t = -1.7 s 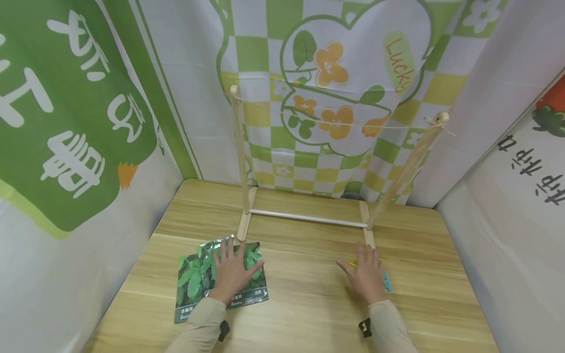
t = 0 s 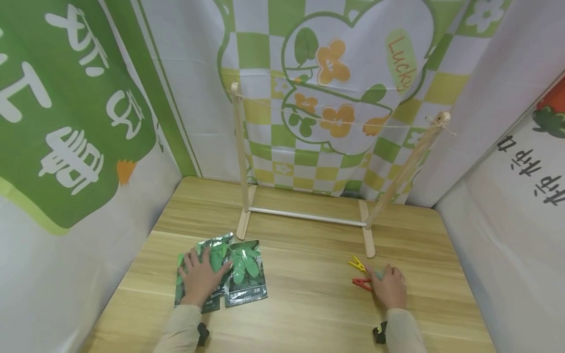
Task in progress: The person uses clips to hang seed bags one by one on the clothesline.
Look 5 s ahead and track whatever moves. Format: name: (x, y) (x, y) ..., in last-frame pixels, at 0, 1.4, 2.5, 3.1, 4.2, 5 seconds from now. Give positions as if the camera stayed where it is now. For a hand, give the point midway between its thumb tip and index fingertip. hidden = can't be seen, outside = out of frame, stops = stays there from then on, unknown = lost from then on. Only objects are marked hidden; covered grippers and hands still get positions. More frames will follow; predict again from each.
green seed bag: (191, 282) (191, 282) (198, 282) (198, 282) (188, 279) (180, 271)
blue clip: (381, 276) (385, 275) (386, 273) (386, 273) (384, 270) (386, 262)
left hand: (213, 252) (185, 263) (178, 264) (177, 261) (168, 257) (154, 250)

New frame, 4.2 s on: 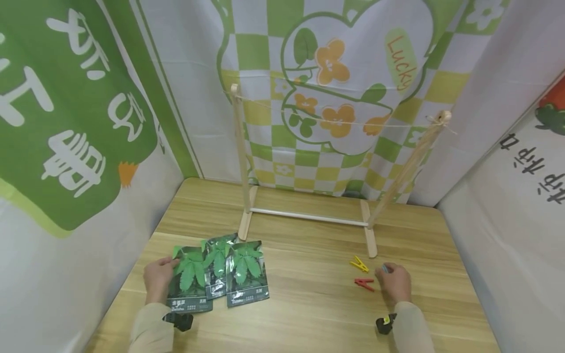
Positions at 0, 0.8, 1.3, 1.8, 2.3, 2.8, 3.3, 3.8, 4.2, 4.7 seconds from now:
green seed bag: (190, 279) (182, 272) (192, 267) (197, 262) (202, 252) (205, 241) (209, 230) (216, 224) (221, 217) (229, 208)
blue clip: (386, 270) (388, 262) (388, 257) (387, 250) (387, 243) (386, 232) (384, 223) (380, 213) (375, 205) (364, 195)
left hand: (170, 258) (156, 251) (167, 249) (172, 244) (175, 236) (177, 223) (183, 213) (190, 207) (193, 199) (201, 190)
right hand: (371, 264) (372, 258) (373, 253) (374, 245) (374, 238) (373, 229) (372, 219) (366, 210) (360, 202) (352, 194)

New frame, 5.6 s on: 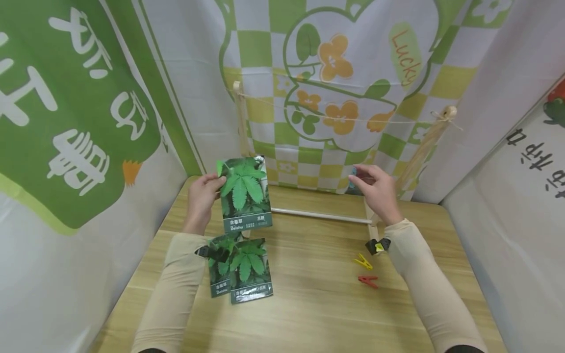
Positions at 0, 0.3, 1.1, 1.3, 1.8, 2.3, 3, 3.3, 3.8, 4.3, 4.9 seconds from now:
green seed bag: (245, 193) (249, 187) (256, 174) (257, 170) (263, 161) (267, 156) (272, 152) (272, 151) (271, 147) stops
blue clip: (353, 176) (347, 168) (336, 151) (331, 147) (322, 133) (311, 117) (290, 98) (279, 103) (273, 110) stops
left hand: (218, 176) (223, 170) (228, 157) (229, 153) (235, 145) (239, 140) (245, 135) stops
right hand: (341, 172) (336, 165) (326, 148) (323, 144) (315, 130) (304, 114) (284, 90) (272, 95) (266, 100) stops

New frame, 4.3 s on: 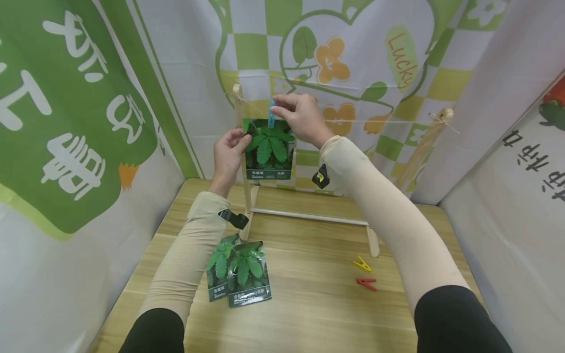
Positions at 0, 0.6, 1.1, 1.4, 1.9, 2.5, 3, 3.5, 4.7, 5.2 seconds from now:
left hand: (243, 135) (243, 136) (238, 131) (237, 130) (239, 131) (240, 137) (240, 147) (238, 155) (239, 177) (237, 186)
right hand: (265, 106) (265, 106) (265, 105) (264, 106) (274, 105) (289, 117) (295, 137) (310, 153) (335, 183) (342, 191)

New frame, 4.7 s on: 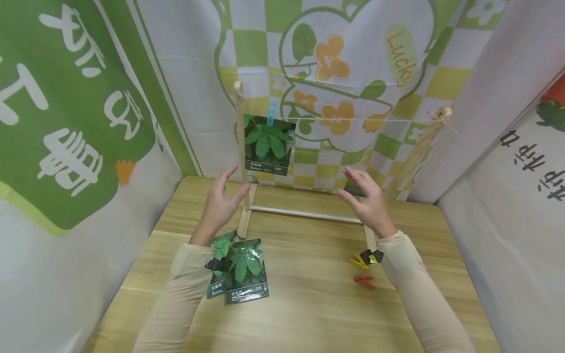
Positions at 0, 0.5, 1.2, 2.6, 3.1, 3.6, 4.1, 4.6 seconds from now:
left hand: (237, 174) (235, 183) (229, 194) (217, 217) (214, 225) (211, 231) (206, 242) (203, 247)
right hand: (333, 181) (341, 189) (349, 203) (347, 226) (347, 234) (345, 241) (344, 250) (343, 252)

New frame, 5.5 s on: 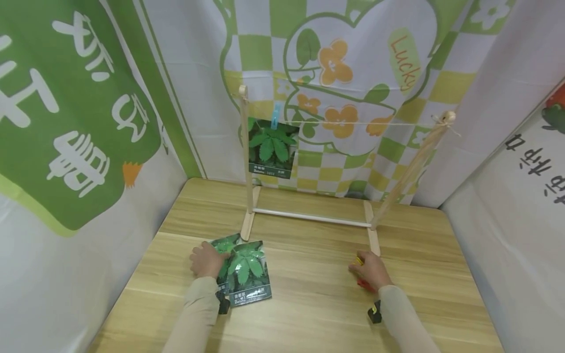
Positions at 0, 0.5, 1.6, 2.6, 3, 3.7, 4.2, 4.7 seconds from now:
green seed bag: (223, 266) (222, 266) (221, 266) (215, 263) (210, 260) (202, 253) (206, 248) (213, 243)
yellow clip: (360, 262) (359, 260) (359, 261) (358, 259) (357, 259) (360, 250) (363, 244) (365, 240)
left hand: (213, 250) (205, 248) (202, 247) (195, 242) (189, 238) (178, 230) (180, 227) (185, 222)
right hand: (344, 258) (343, 259) (345, 260) (343, 259) (343, 256) (347, 247) (349, 242) (350, 236)

